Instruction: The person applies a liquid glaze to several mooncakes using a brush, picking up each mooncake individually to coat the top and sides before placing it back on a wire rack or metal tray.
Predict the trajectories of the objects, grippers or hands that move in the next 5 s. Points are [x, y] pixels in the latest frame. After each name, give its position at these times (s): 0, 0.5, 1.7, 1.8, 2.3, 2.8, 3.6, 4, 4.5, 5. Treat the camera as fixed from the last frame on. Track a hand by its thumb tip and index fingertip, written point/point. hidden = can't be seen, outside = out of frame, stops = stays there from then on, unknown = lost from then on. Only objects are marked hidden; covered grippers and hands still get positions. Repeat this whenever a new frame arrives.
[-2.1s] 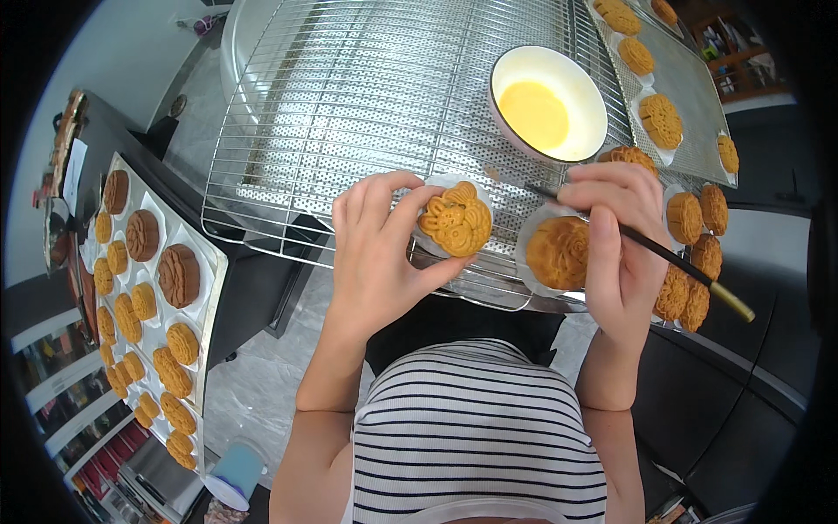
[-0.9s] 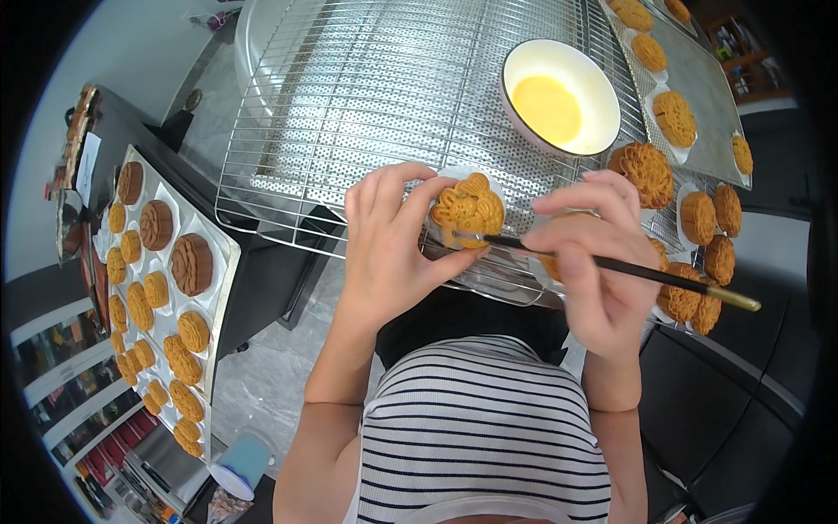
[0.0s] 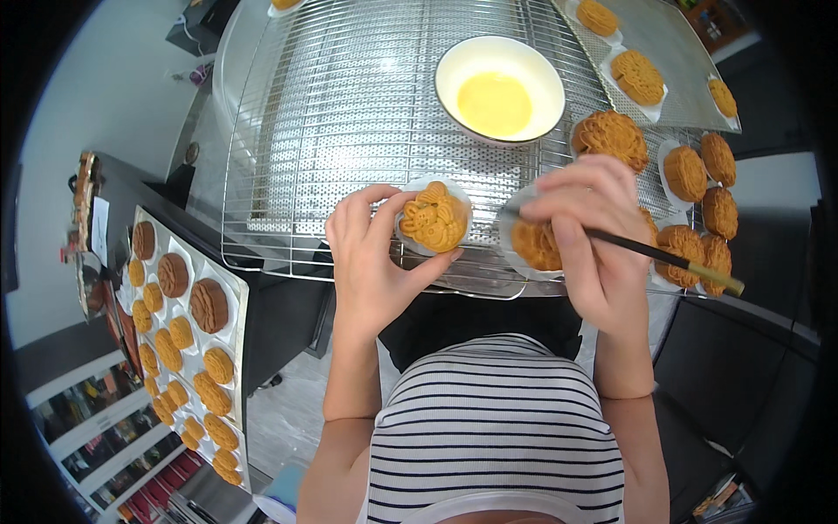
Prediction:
black-handled glazing brush: [609, 238] [686, 263] [740, 316] [739, 320] [749, 304] [706, 147] [689, 82] [631, 190] [573, 198] [537, 296]
small mooncake with a figure pattern: [433, 219] [401, 212] [687, 97] stops
rabbit-shaped mooncake: hidden outside outside outside outside outside [434, 222] [442, 224] stops
left hand: [445, 253]/[413, 197] [414, 242]/[380, 190] [673, 102]/[662, 53] [668, 50]/[648, 6] outside [402, 6]/outside [453, 246]/[393, 219] [455, 259]/[416, 193] [461, 262]/[419, 201] [458, 262]/[418, 203]
right hand: [532, 235]/[533, 224] [666, 248]/[641, 242] [753, 335]/[744, 318] [751, 339]/[743, 322] [765, 323]/[755, 304] [718, 137]/[688, 141] [661, 61]/[638, 80] [646, 165]/[604, 173] [552, 181]/[528, 191] [495, 273]/[494, 259]

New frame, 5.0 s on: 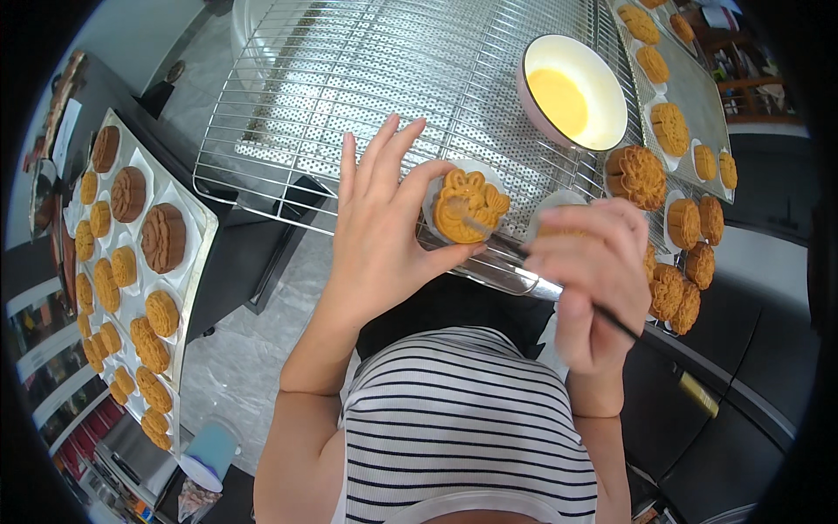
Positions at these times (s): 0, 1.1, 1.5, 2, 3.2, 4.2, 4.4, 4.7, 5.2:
black-handled glazing brush: [589, 301] [631, 269] [633, 272] [647, 250] [614, 204] [631, 214] [649, 211] [607, 261] [634, 241]
right hand: [556, 269]/[548, 254] [606, 255]/[594, 244] [596, 255]/[586, 243] [599, 227]/[588, 220] [615, 177]/[579, 193] [599, 191]/[572, 195] [615, 189]/[587, 192] [570, 240]/[553, 234] [603, 208]/[583, 204]

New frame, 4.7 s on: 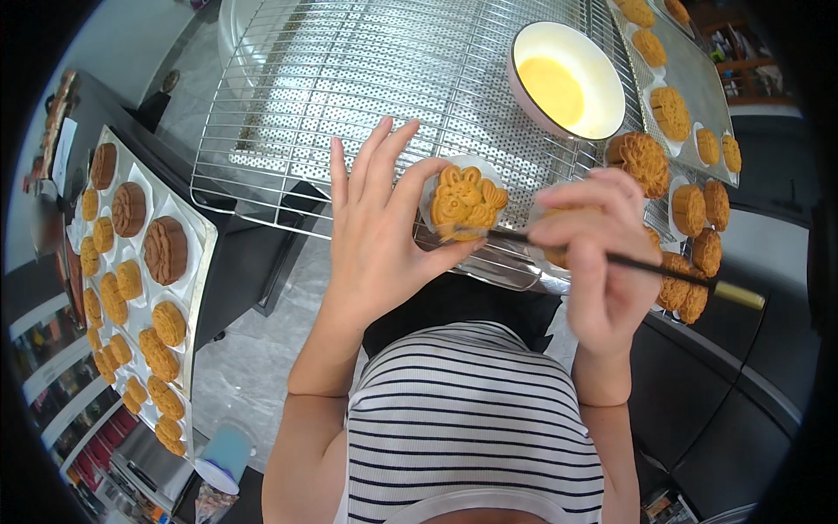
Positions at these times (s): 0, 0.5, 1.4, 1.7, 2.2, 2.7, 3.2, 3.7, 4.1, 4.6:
black-handled glazing brush: [605, 255] [633, 233] [620, 285] [635, 280] [638, 255] [653, 211] [703, 286] [706, 334] [709, 203] [648, 35]
rabbit-shaped mooncake: [466, 203] [464, 203] [463, 202] [466, 201] [460, 201] [459, 200] [464, 199] [694, 43] [637, 23] [640, 31]
left hand: [466, 240]/[445, 169] [462, 237]/[440, 163] [459, 237]/[437, 163] [459, 234]/[437, 163] [459, 233]/[434, 163] [455, 231]/[429, 161] [431, 229]/[429, 160] [635, 48]/outside [623, 38]/outside [620, 52]/[598, 4]
right hand: [565, 236]/[548, 229] [599, 200]/[578, 196] [590, 259]/[584, 250] [578, 265]/[577, 253] [572, 228]/[565, 220] [593, 187]/[580, 189] [708, 272]/[684, 266] [721, 351]/[713, 335] [795, 238]/[789, 214] [626, 58]/[636, 38]

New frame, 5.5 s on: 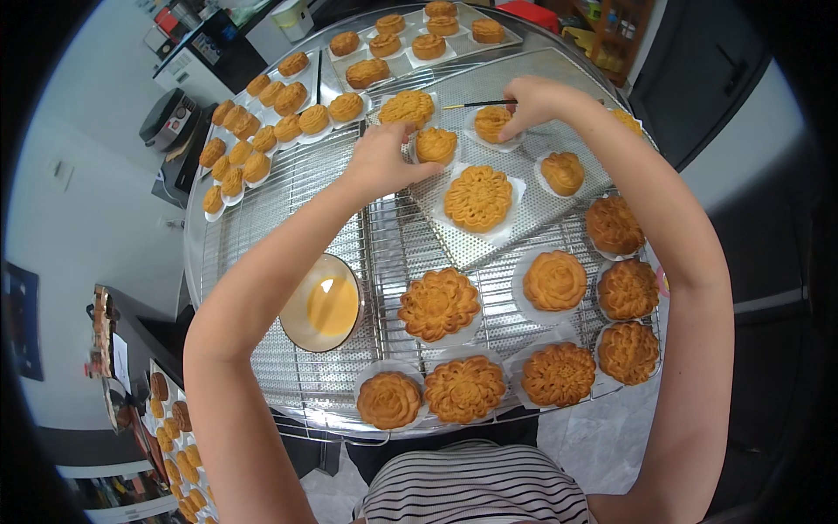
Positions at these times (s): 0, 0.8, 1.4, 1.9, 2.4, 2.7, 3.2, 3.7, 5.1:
black-handled glazing brush: [517, 101] [681, 104] [343, 201] [360, 212] [361, 191] [421, 236] [419, 328] [337, 430] [353, 381]
small mooncake with a figure pattern: [257, 166] [266, 157] [244, 221] [299, 400] [327, 405] [329, 399] [333, 401] [329, 397] [327, 395]
left hand: [436, 172]/[408, 133] [282, 169]/[255, 153] [264, 236]/[237, 211] [323, 418]/[294, 375] [357, 424]/[324, 378] [354, 419]/[318, 380] [353, 422]/[326, 381] [349, 418]/[322, 380] [350, 417]/[322, 374]
right hand: [502, 143]/[514, 111] [651, 20]/[648, 99] [323, 255]/[347, 256] [341, 260]/[368, 255] [335, 237]/[367, 226] [381, 260]/[395, 253] [409, 315]/[413, 300] [323, 424]/[329, 423] [333, 375]/[338, 374]

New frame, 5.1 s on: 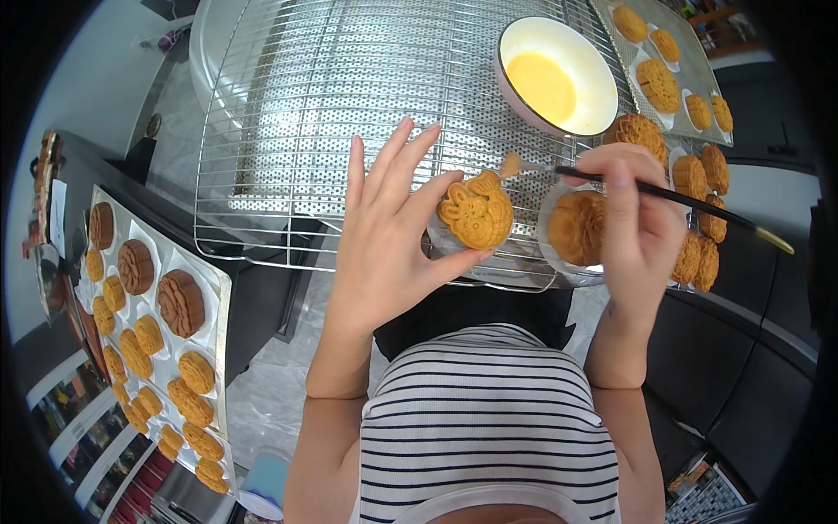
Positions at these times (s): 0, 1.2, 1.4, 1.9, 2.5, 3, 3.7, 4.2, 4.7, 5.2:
black-handled glazing brush: [648, 189] [645, 250] [626, 261] [637, 230] [629, 210] [623, 279] [632, 273] [634, 248] [652, 213] [646, 252]
small mooncake with a figure pattern: [477, 212] [466, 208] [466, 208] [477, 208] [481, 208] [472, 210] [466, 208] [462, 207] stops
left hand: [473, 254]/[458, 180] [458, 246]/[451, 178] [459, 246]/[450, 177] [472, 248]/[457, 176] [479, 251]/[460, 178] [468, 250]/[455, 181] unknown
right hand: [597, 173]/[574, 176] [590, 234]/[582, 228] [580, 234]/[566, 230] [576, 214]/[561, 212] [558, 199]/[548, 194] [559, 258]/[549, 252] [569, 257]/[565, 249] [569, 213]/[556, 206] [570, 183]/[570, 177] [580, 227]/[578, 220]

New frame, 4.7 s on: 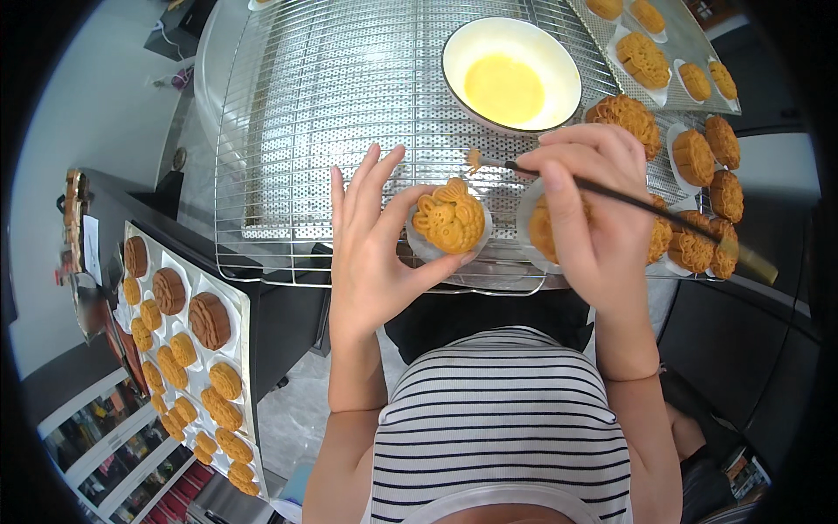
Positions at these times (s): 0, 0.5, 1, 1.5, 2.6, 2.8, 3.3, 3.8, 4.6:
black-handled glazing brush: [626, 199] [626, 244] [735, 260] [754, 300] [748, 307] [753, 306] [765, 298] [736, 156] [637, 27]
small mooncake with a figure pattern: [449, 217] [445, 217] [436, 218] outside outside outside outside outside hidden
small round flower-patterned mooncake: hidden hidden outside outside outside outside outside [434, 225] [434, 220]
left hand: [453, 254]/[427, 192] [453, 255]/[428, 192] [444, 253]/[418, 192] [591, 14]/outside outside outside outside [443, 247]/[416, 176] [460, 244]/[403, 194]
right hand: [527, 182]/[529, 176] [546, 225]/[545, 218] [738, 254]/[708, 245] [762, 309]/[753, 292] [758, 316]/[750, 301] [762, 314]/[754, 299] [775, 309]/[767, 293] [770, 161]/[736, 137] [597, 18]/[581, 30]

